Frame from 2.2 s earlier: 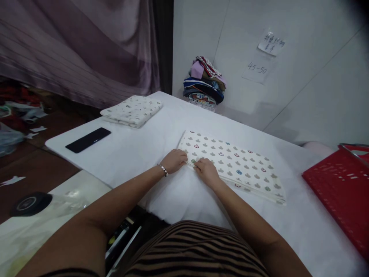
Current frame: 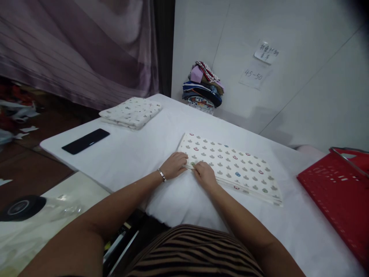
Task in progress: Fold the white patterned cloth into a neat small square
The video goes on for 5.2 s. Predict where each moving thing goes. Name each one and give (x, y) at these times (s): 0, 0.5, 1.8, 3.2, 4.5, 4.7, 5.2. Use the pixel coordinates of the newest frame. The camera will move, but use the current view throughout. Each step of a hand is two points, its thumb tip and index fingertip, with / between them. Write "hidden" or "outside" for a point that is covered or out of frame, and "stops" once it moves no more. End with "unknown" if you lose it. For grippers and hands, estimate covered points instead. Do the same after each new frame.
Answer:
white patterned cloth: (230, 164) (229, 163) (221, 157) (221, 159) (221, 157) (220, 147) (217, 151)
left hand: (187, 169)/(186, 166) (187, 167)/(188, 168) (187, 166)/(188, 163) (187, 165)/(188, 164) (197, 129)/(199, 126) (205, 106)/(203, 105) (204, 106)/(203, 106)
right hand: (193, 169)/(192, 169) (193, 171)/(192, 170) (232, 183)/(230, 179) (274, 194)/(279, 201) (292, 156)/(290, 154) (289, 135)/(288, 134) (271, 126)/(270, 127)

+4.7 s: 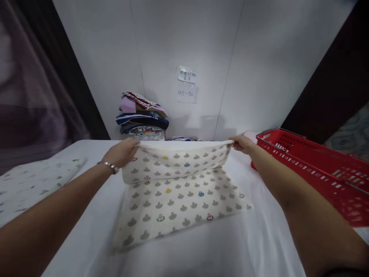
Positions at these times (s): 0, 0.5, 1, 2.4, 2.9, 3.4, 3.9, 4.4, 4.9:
white patterned cloth: (178, 182) (179, 184) (184, 193) (187, 195) (187, 195) (183, 196) stops
left hand: (138, 147)/(138, 145) (143, 142)/(144, 142) (134, 185)/(139, 180) (141, 241)/(145, 229) (150, 238)/(161, 223) (186, 215)/(191, 210) (202, 210)/(204, 208) (203, 213)/(205, 213) (204, 215)/(207, 214)
right hand: (230, 139)/(229, 139) (216, 135)/(216, 136) (235, 164)/(234, 163) (250, 195)/(247, 194) (249, 195)/(247, 195) (249, 194)/(246, 193) (248, 194)/(246, 193) (249, 196)/(245, 191) (248, 198)/(248, 193)

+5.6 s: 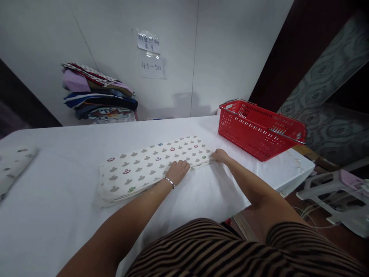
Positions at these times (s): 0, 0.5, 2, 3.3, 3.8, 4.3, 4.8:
right hand: (212, 156)/(213, 157) (214, 155)/(215, 155) (195, 165)/(193, 165) (198, 166)/(195, 165) (217, 153)/(217, 156) (213, 156)/(216, 157) (215, 157)/(216, 158)

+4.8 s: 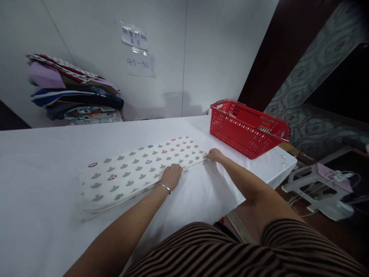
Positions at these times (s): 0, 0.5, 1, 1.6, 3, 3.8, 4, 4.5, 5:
left hand: (178, 172)/(180, 171) (177, 173)/(182, 169) (178, 174)/(181, 173) (165, 182)/(169, 178) (100, 210)/(107, 206) (93, 219)/(88, 210) (102, 219)/(97, 220) (108, 209)/(109, 211) (106, 209)/(105, 219)
right hand: (207, 157)/(209, 158) (206, 158)/(207, 158) (208, 156)/(208, 158) (184, 173)/(181, 169) (142, 195)/(139, 193) (119, 210)/(115, 205) (113, 210)/(110, 209) (111, 206)/(110, 212) (110, 211)/(111, 214)

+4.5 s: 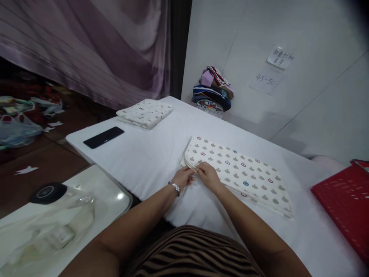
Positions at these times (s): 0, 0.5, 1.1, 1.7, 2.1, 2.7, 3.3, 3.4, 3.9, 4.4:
white patterned cloth: (237, 171) (237, 170) (236, 170) (235, 164) (234, 165) (234, 163) (229, 165) stops
left hand: (196, 168)/(194, 169) (196, 167)/(192, 172) (196, 167)/(193, 170) (195, 165)/(193, 168) (195, 166)/(194, 167) (193, 164)/(192, 166) (193, 163)/(190, 164) (193, 163)/(190, 164) (194, 162)/(189, 163) (191, 159)/(187, 162)
right hand: (198, 168)/(194, 171) (196, 170)/(194, 172) (196, 170)/(195, 172) (207, 149)/(204, 148) (201, 142)/(200, 138) (199, 140)/(200, 139) (218, 143)/(220, 145) (224, 145)/(227, 149) (224, 146)/(227, 148) (217, 143)/(220, 145)

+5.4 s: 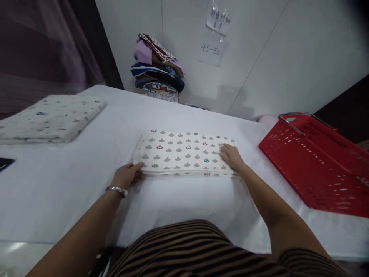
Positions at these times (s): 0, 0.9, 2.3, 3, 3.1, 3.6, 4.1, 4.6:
white patterned cloth: (189, 152) (192, 154) (192, 154) (194, 155) (195, 156) (195, 158) stops
left hand: (145, 164)/(141, 167) (186, 170)/(186, 171) (187, 171)/(189, 171) (177, 174)/(178, 172) (170, 174)/(171, 172) (150, 173)/(154, 170) (156, 171)/(158, 170) (147, 176)/(147, 175)
right hand: (222, 152)/(221, 146) (208, 170)/(206, 173) (208, 172)/(204, 172) (207, 174)/(204, 172) (207, 175)/(203, 172) (205, 175)/(202, 171) (171, 174)/(170, 173) (162, 173)/(161, 172)

